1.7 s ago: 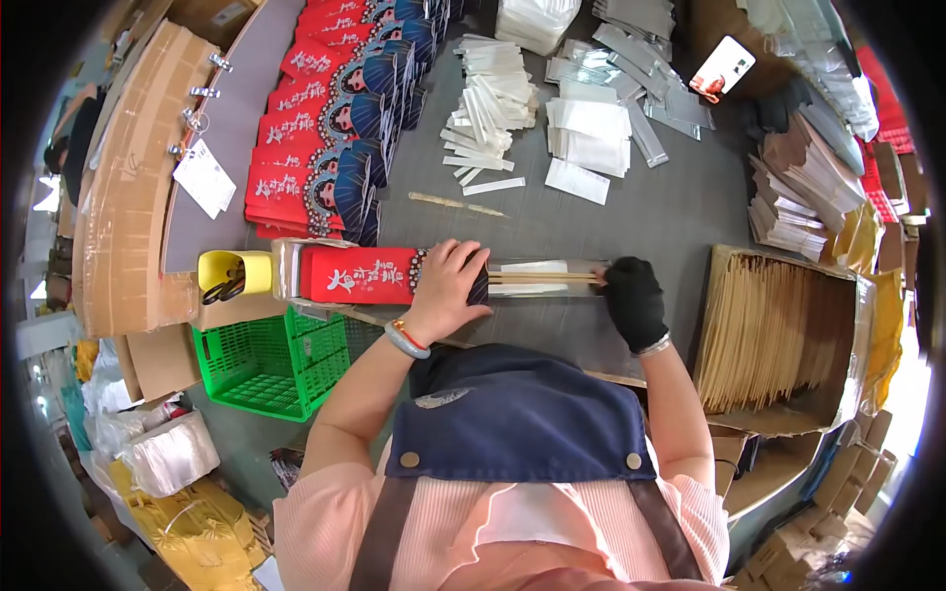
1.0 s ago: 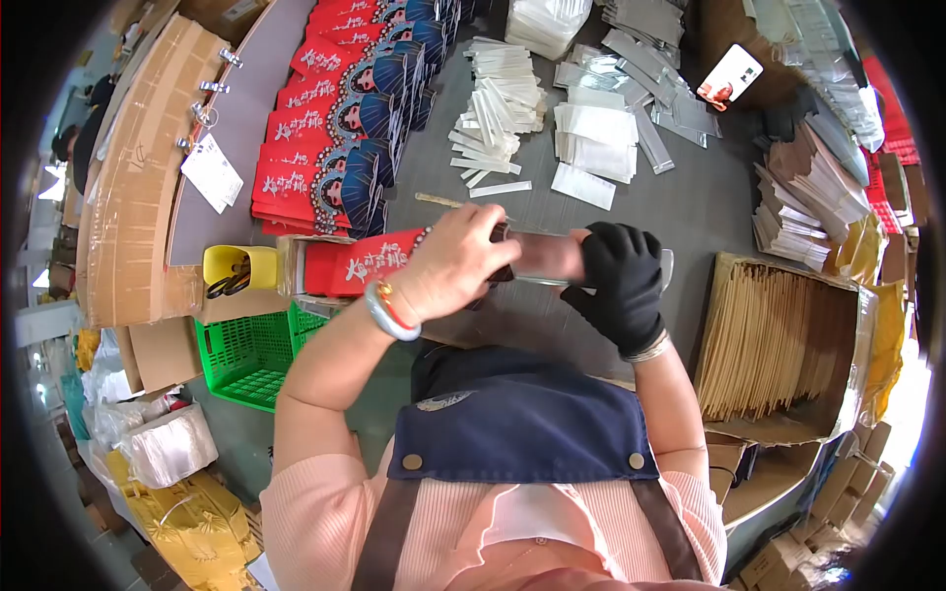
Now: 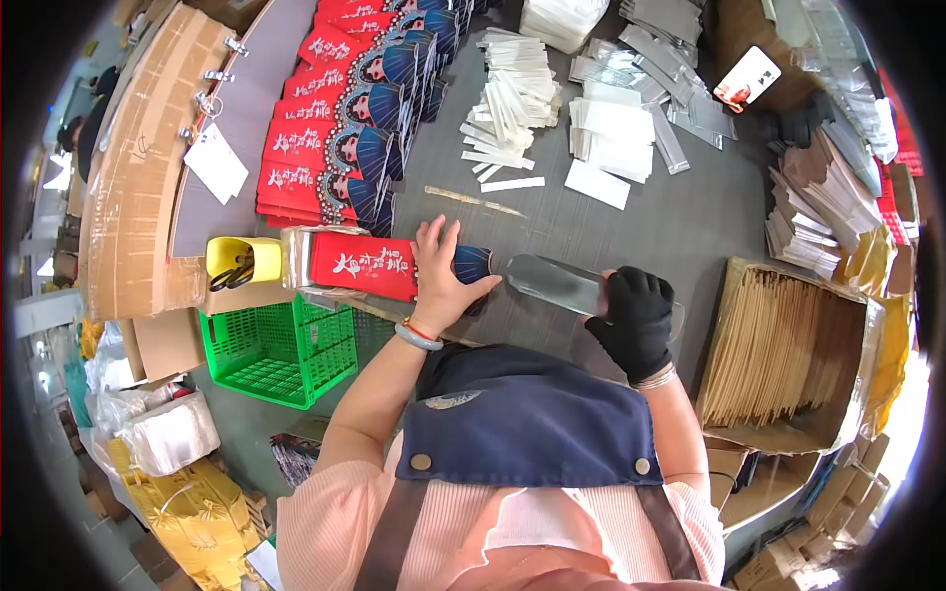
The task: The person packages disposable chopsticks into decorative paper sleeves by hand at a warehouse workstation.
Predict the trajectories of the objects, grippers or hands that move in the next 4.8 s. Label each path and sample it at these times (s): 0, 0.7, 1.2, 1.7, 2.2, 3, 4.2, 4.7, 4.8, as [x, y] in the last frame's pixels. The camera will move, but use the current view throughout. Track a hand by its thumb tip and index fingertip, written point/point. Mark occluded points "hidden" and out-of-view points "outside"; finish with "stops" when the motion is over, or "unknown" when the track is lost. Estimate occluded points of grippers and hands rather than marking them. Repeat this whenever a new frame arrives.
clear plastic guide strip: [591, 294] [545, 279] [545, 279] [545, 279] [545, 279] [596, 282] [544, 279] stops
red opera-print paper sleeve: [402, 264] [401, 264] [401, 264] [401, 264] [425, 268] [350, 110] stops
pair of wooden chopsticks: hidden hidden hidden [667, 283] [559, 272] hidden hidden hidden hidden
folded white napkin: [597, 183] [597, 183] [603, 191] [554, 286] [529, 272] hidden hidden hidden hidden
slim white toothpick packet: [513, 183] [520, 182] [594, 182] [550, 286] hidden hidden hidden hidden hidden
slim white toothpick packet: hidden hidden hidden hidden hidden hidden [488, 172] [587, 159] [585, 162]
left hand: [494, 280]/[457, 226] [504, 189]/[504, 179] [580, 196]/[582, 179] [530, 289]/[540, 264] [511, 305]/[520, 249] [475, 259]/[454, 203] [477, 187]/[476, 180] [575, 195]/[576, 187] [573, 196]/[575, 189]
right hand: [589, 320]/[607, 277] [683, 300]/[703, 281] [760, 375]/[770, 372] [703, 327]/[705, 310] [601, 283]/[604, 274] [593, 309]/[617, 266] [571, 205]/[596, 151] [748, 319]/[767, 314] [769, 361]/[782, 362]

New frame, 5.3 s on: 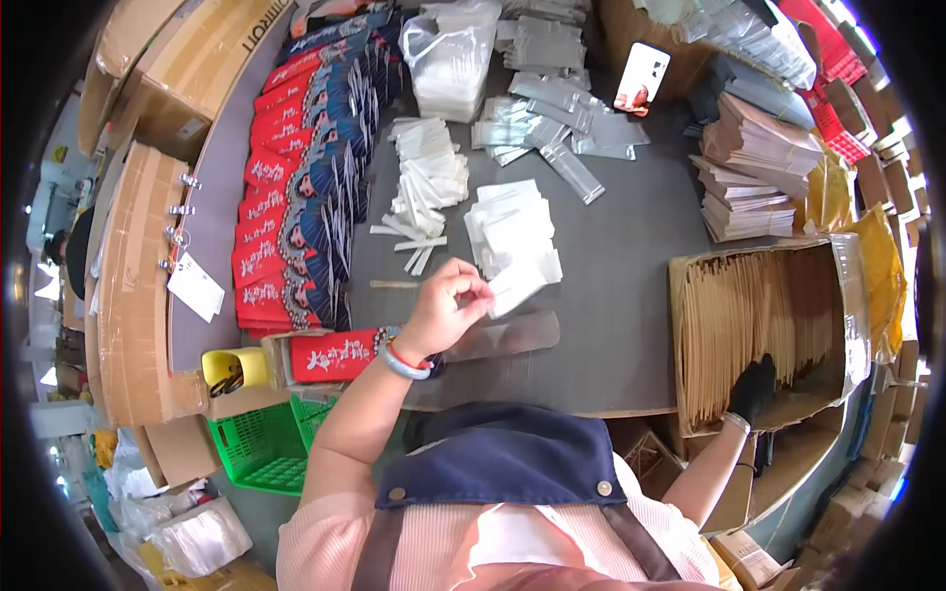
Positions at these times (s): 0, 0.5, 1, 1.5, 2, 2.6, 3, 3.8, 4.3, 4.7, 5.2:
clear plastic guide strip: [485, 338] [485, 338] [485, 338] [497, 341] [538, 333] [474, 340] [486, 340] [486, 340] [486, 340] [486, 340] [502, 334]
red opera-print paper sleeve: [365, 353] [365, 353] [386, 352] [394, 351] [287, 236] stops
red opera-print paper sleeve: hidden hidden hidden hidden [367, 353] [366, 353] [366, 353] [366, 353] [366, 353] [381, 353] [397, 349]
pair of wooden chopsticks: hidden [504, 325] [486, 333] hidden hidden hidden hidden hidden hidden hidden hidden
pair of wooden chopsticks: hidden hidden hidden hidden hidden hidden hidden [780, 309] [562, 291] [483, 338] hidden
folded white napkin: [514, 287] [476, 340] [476, 336] hidden hidden hidden hidden hidden hidden hidden hidden
folded white napkin: hidden hidden hidden hidden hidden hidden [527, 270] [525, 257] [512, 323] [487, 338] hidden
slim white toothpick packet: [420, 244] [420, 244] [420, 244] [420, 244] [420, 244] [421, 243] [449, 249] [505, 224] [498, 319] hidden hidden
left hand: [490, 303]/[488, 296] [458, 353]/[452, 328] [464, 369]/[454, 320] [455, 368]/[470, 345] [441, 344]/[396, 304] [412, 262]/[402, 246] [436, 264]/[430, 264] [499, 248]/[497, 234] [488, 327]/[482, 312] [456, 371]/[446, 324] [465, 363]/[478, 322]
right hand: [757, 359]/[767, 355] [558, 341]/[546, 317] [529, 328]/[523, 317] [502, 361]/[502, 319] [530, 360]/[537, 316] [514, 337]/[519, 298] [714, 337]/[731, 323] [756, 358]/[756, 356] [605, 324]/[599, 305] [541, 337]/[532, 326] [490, 359]/[489, 316]

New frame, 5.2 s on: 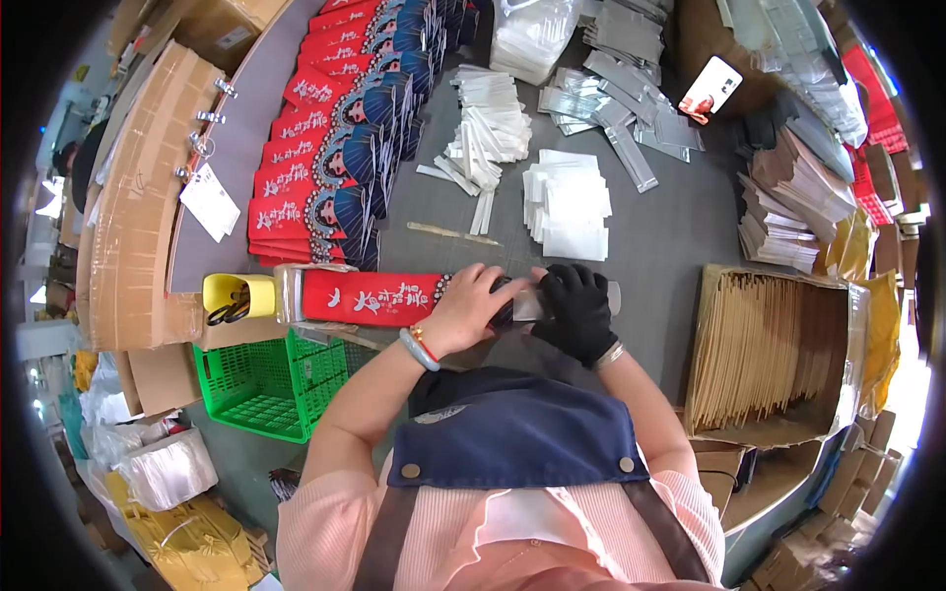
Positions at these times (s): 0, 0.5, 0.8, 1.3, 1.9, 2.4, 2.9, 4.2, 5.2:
clear plastic guide strip: [529, 301] [576, 292] [572, 310] [510, 308] [510, 308] [510, 308] [510, 308] [537, 304] [566, 316]
red opera-print paper sleeve: [418, 298] [324, 160] [324, 160] [324, 160] [324, 160] [324, 160] [324, 160] [324, 160] hidden
red opera-print paper sleeve: hidden [393, 299] [392, 299] [401, 301] [401, 301] [401, 301] [401, 301] [414, 305] [329, 137]
slim white toothpick packet: [439, 173] [439, 173] [439, 173] [454, 175] [486, 215] [487, 206] hidden hidden hidden
left hand: [495, 324]/[520, 284] [415, 245]/[412, 206] [481, 305]/[433, 249] [451, 190]/[444, 164] [468, 223]/[464, 216] [474, 209]/[471, 209] [550, 249]/[553, 238] [498, 334]/[522, 296] [481, 307]/[440, 258]
right hand: [525, 324]/[533, 280] [572, 320]/[591, 274] [562, 336]/[574, 293] [567, 303]/[583, 267] [729, 336]/[746, 328] [750, 365]/[758, 364] [759, 362]/[760, 359] [530, 328]/[544, 287] [556, 338]/[572, 298]

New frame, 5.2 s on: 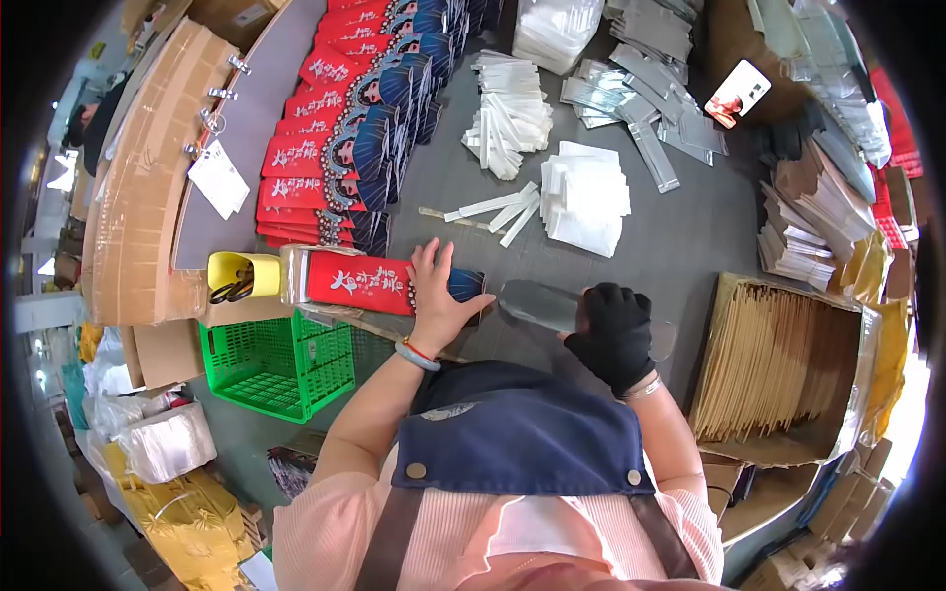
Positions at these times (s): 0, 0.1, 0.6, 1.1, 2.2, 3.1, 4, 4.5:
clear plastic guide strip: [576, 315] [563, 318] [531, 301] [531, 301] [531, 301] [531, 301] [544, 300] [601, 286]
red opera-print paper sleeve: [396, 285] [397, 285] [398, 286] [398, 286] [398, 286] [398, 286] [422, 288] [327, 149]
pair of wooden chopsticks: hidden hidden hidden hidden [671, 273] [581, 298] hidden hidden
folded white napkin: hidden hidden [584, 231] [584, 231] [574, 255] [541, 304] hidden hidden
slim white toothpick packet: [489, 205] [489, 205] [502, 198] [551, 204] [571, 262] hidden hidden hidden
left hand: [490, 299]/[450, 246] [487, 297]/[449, 244] [481, 202]/[477, 203] [545, 227]/[544, 218] [554, 265]/[553, 253] [514, 305]/[514, 298] [509, 322]/[531, 277] [415, 198]/[422, 171]
right hand: [564, 337]/[584, 297] [543, 339]/[562, 299] [682, 324]/[707, 303] [754, 394]/[761, 390] [702, 330]/[702, 321] [636, 321]/[633, 305] [525, 323]/[540, 279] [587, 314]/[614, 270]

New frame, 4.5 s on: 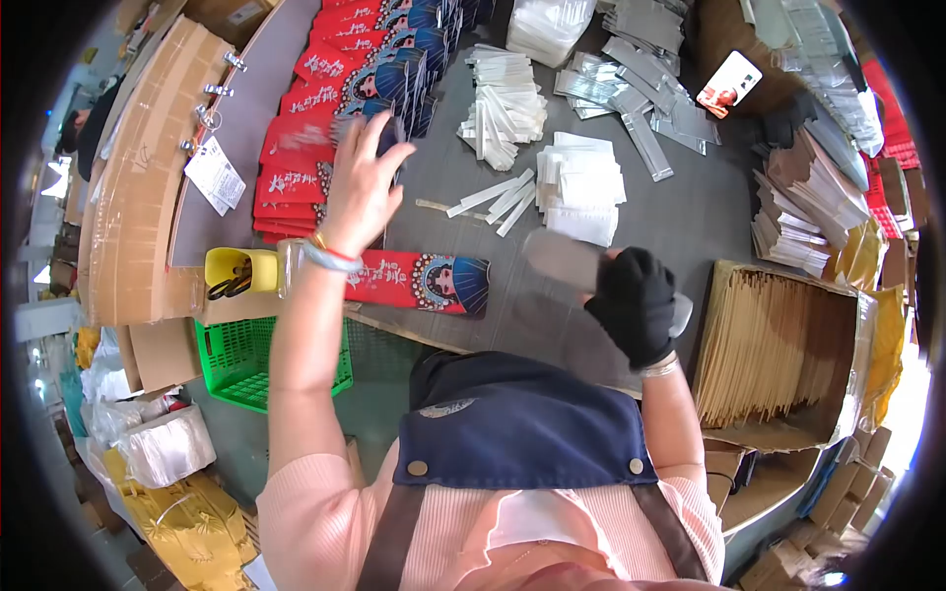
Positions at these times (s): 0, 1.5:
clear plastic guide strip: [599, 272] [537, 296]
red opera-print paper sleeve: [325, 142] [357, 87]
left hand: [413, 188]/[420, 161] [573, 194]/[573, 180]
right hand: [586, 300]/[611, 256] [754, 370]/[762, 366]

